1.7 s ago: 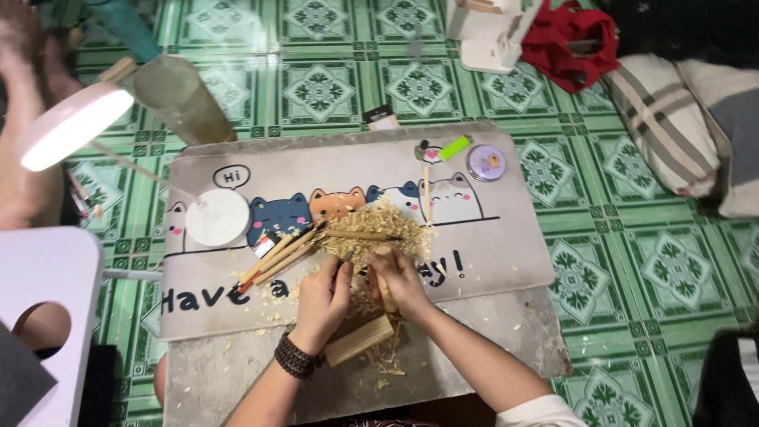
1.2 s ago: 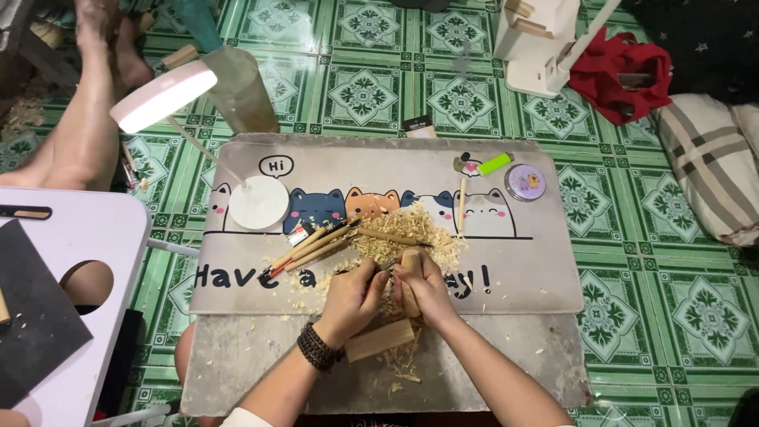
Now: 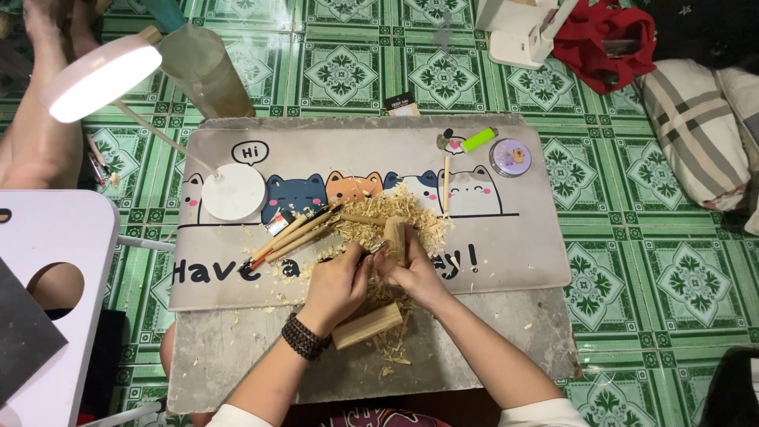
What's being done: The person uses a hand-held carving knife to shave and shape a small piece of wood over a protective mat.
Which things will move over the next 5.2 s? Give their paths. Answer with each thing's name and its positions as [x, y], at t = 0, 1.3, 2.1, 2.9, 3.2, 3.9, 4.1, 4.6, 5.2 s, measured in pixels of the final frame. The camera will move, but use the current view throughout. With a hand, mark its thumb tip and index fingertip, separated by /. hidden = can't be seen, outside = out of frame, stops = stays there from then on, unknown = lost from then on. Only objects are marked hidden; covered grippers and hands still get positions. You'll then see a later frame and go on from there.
left hand: [368, 255]/[363, 262] [372, 263]/[362, 270] [375, 269]/[365, 275] [368, 262]/[361, 267] [369, 267]/[362, 274] [373, 267]/[365, 277] [372, 259]/[365, 273] [374, 264]/[369, 276] [370, 259]/[364, 268]
right hand: [376, 254]/[386, 229] [374, 246]/[378, 231] [378, 248]/[387, 225] [373, 240]/[379, 227] [373, 247]/[379, 227] [371, 249]/[377, 229] [373, 244]/[378, 244] [372, 246]/[377, 230] [374, 237]/[381, 240]

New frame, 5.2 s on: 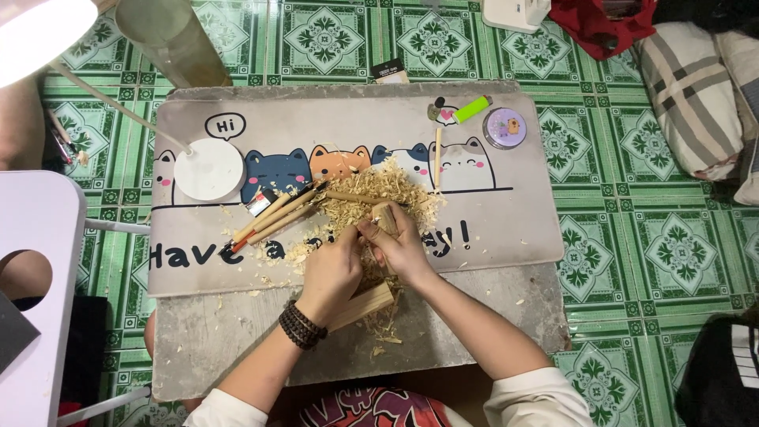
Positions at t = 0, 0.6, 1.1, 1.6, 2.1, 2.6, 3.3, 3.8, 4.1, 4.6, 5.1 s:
small carving knife: [358, 228] [362, 234] [358, 228] [360, 228] [362, 234] [359, 231] [361, 232] [357, 238] [339, 235] [332, 228] [334, 226]
partly carved wood piece: [384, 225] [383, 229] [384, 225] [386, 225] [384, 228] [389, 229] [388, 233] [385, 241] [385, 252] stops
left hand: [361, 241]/[355, 250] [362, 246]/[354, 249] [359, 239]/[353, 247] [363, 238]/[359, 241] [362, 246]/[358, 251] [362, 243]/[358, 244] [363, 244]/[362, 248] [365, 246]/[359, 256] [337, 233]/[346, 249] [331, 228]/[345, 243] [332, 226]/[346, 239]
right hand: [364, 218]/[372, 221] [359, 226]/[366, 213] [357, 219]/[368, 220] [361, 213]/[369, 222] [363, 221]/[368, 213] [364, 220]/[375, 233] [362, 213]/[373, 237] [364, 232]/[371, 240] [365, 239]/[367, 243] [372, 237]/[370, 221] [373, 236]/[367, 226]

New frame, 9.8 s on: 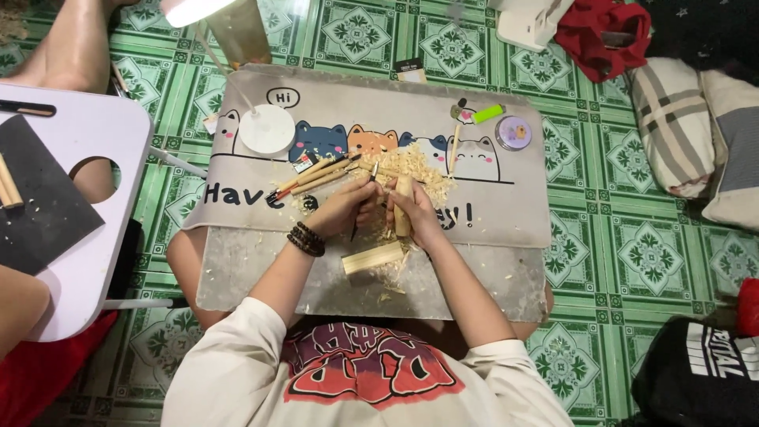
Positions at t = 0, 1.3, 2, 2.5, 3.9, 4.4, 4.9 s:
partly carved wood piece: [402, 204] [406, 199] [396, 190] [400, 196] [399, 188] stops
left hand: [373, 183]/[377, 190] [378, 197]/[376, 198] [375, 188]/[369, 195] [377, 194]/[368, 201] [374, 191]/[365, 208] [373, 198]/[365, 204] [376, 195]/[367, 202]
right hand: [392, 191]/[392, 183] [388, 186]/[393, 191] [384, 178]/[382, 175] [384, 179]/[391, 193] [376, 188]/[386, 176] [378, 182]/[386, 183] [382, 179]/[387, 186]

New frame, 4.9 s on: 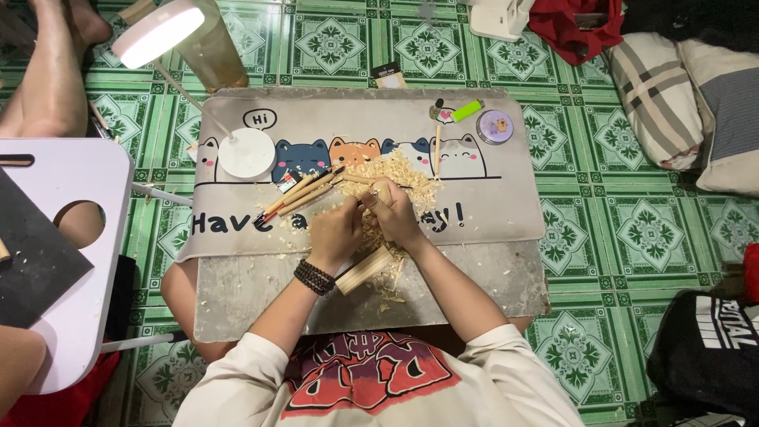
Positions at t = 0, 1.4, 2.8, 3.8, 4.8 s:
right hand: [364, 192]/[370, 198] [369, 185]/[363, 179] [369, 187]/[370, 194] [364, 193]/[368, 188] [358, 195]/[370, 186]

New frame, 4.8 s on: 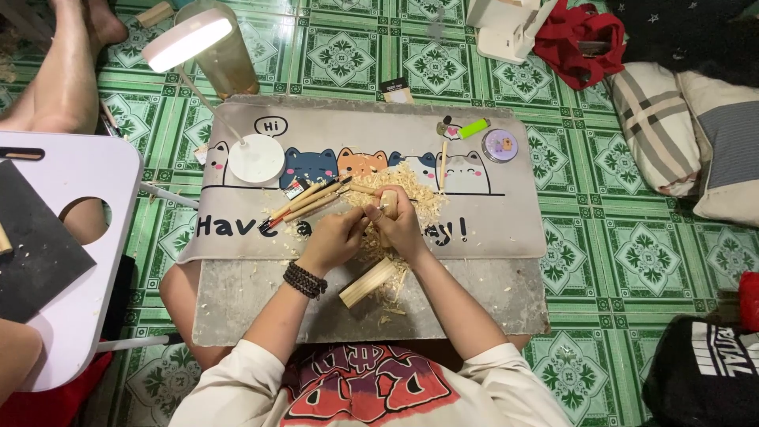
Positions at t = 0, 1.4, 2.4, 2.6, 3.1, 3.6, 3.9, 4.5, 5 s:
left hand: [363, 220]/[357, 230] [365, 221]/[357, 229] [365, 221]/[357, 228] [366, 222]/[357, 227] [369, 219]/[361, 226] [359, 206]/[355, 210] [359, 206]/[358, 211] [361, 214]/[358, 220] [360, 214]/[354, 221]
right hand: [364, 205]/[376, 196] [367, 204]/[373, 207] [370, 201]/[375, 211] [372, 198]/[376, 210] [371, 197]/[374, 208] [381, 194]/[383, 172] [381, 196]/[387, 179] [367, 208]/[378, 208] [365, 204]/[383, 215]

